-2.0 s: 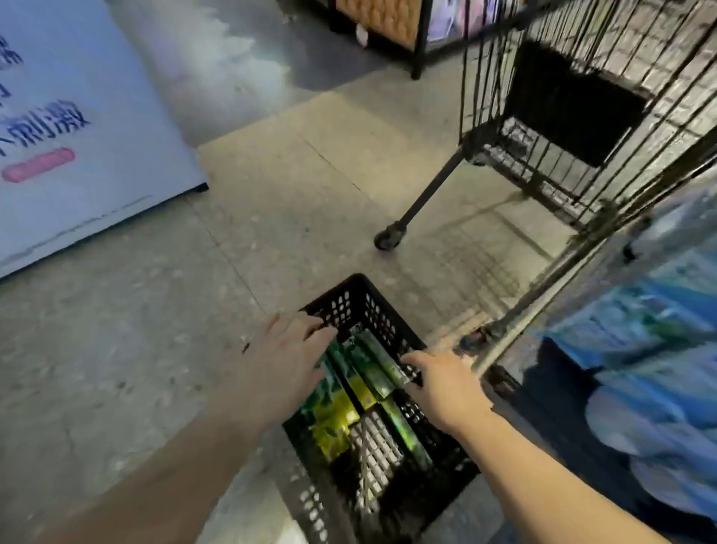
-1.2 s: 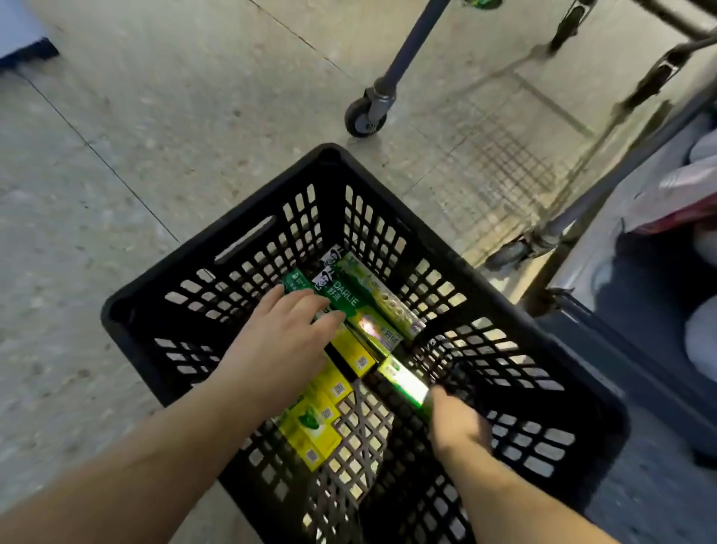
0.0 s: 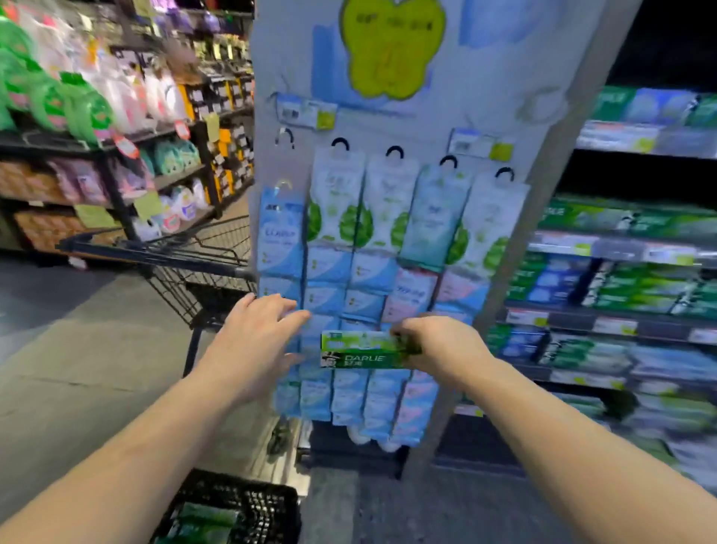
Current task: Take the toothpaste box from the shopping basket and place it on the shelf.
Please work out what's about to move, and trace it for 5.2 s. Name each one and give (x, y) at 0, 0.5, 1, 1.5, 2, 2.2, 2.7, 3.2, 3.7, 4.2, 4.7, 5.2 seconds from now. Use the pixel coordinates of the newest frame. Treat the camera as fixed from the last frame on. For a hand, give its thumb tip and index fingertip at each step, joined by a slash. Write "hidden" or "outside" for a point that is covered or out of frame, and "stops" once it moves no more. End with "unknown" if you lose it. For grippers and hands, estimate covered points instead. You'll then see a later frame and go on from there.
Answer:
green Darlie toothpaste box: (367, 350) outside outside outside (716, 122) outside outside outside outside stops
left hand: (287, 376)/(297, 322) (686, 292)/(700, 227) outside outside outside outside outside outside outside (703, 161)/(706, 112) (404, 350)/(382, 301) (179, 499)/(160, 453)
right hand: (398, 359)/(386, 329) outside outside outside outside outside outside outside/(715, 120) outside outside (445, 310)/(416, 275) (275, 455)/(246, 432)

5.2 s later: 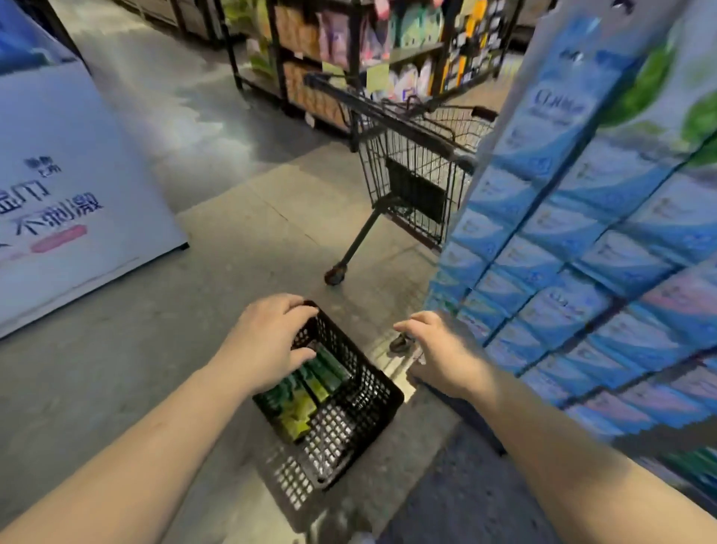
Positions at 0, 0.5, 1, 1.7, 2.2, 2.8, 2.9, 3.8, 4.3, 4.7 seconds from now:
green Darlie toothpaste box: (333, 362) (333, 362) (324, 357) (321, 361) (363, 316) hidden hidden hidden hidden hidden
left hand: (319, 348)/(318, 299) (279, 374)/(282, 346) (288, 376)/(291, 355) (301, 370)/(306, 348) (307, 325)/(326, 284) outside unknown
right hand: (410, 366)/(391, 326) (339, 381)/(334, 362) (336, 377)/(337, 362) (338, 374)/(336, 361) (387, 333)/(393, 326) unknown

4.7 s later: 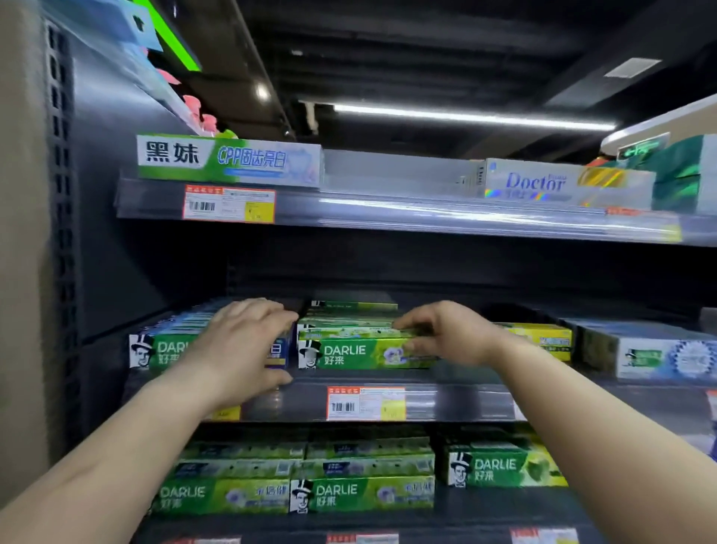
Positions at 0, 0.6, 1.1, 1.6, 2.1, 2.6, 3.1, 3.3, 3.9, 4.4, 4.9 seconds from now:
left hand: (300, 370)/(304, 299) (301, 373)/(304, 304) (320, 387)/(312, 332) (335, 391)/(319, 336) outside/(91, 445) unknown
right hand: (404, 348)/(395, 326) (421, 357)/(403, 324) (420, 357)/(406, 322) (409, 355)/(403, 325) (203, 475)/(194, 420) unknown

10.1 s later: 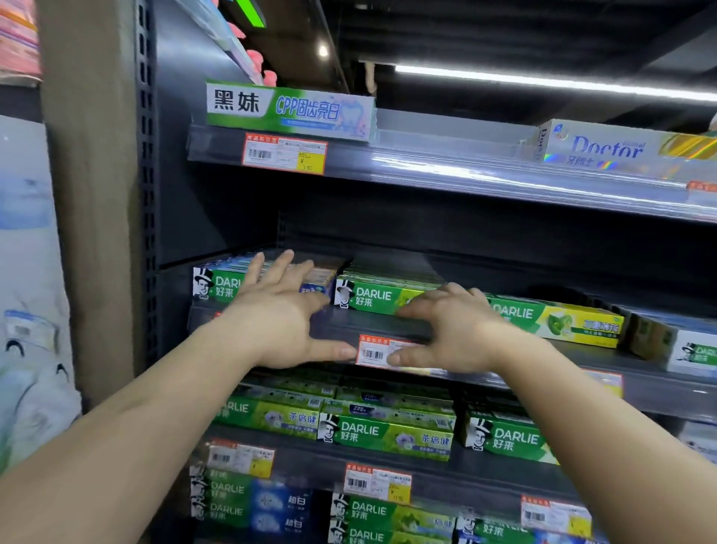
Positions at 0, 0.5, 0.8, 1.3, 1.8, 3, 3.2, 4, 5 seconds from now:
left hand: (356, 348)/(334, 292) outside unknown
right hand: (386, 356)/(390, 306) outside unknown

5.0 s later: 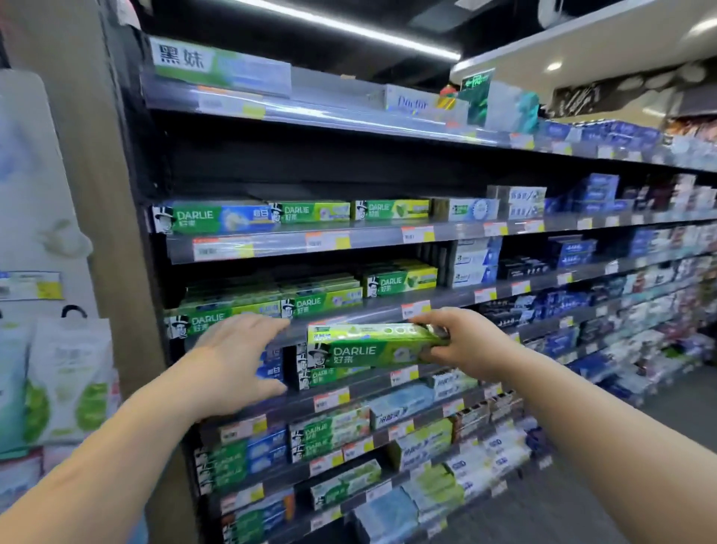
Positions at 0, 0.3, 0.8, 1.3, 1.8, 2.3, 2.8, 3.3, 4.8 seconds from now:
green Darlie toothpaste box: (375, 345) (356, 276) (343, 205) (323, 211) (319, 213) (317, 212) (320, 211) (333, 208) hidden
left hand: (294, 382)/(294, 310) (296, 290)/(295, 237) (300, 239)/(290, 194) (292, 235)/(277, 191) (296, 235)/(280, 194) (298, 235)/(276, 195) (300, 235)/(279, 191) (207, 329)/(165, 290) unknown
right hand: (420, 350)/(407, 315) (391, 280)/(384, 255) (372, 215)/(364, 193) (347, 218)/(341, 198) (353, 214)/(348, 202) (351, 212)/(347, 202) (353, 211)/(349, 198) (238, 312)/(215, 293) outside

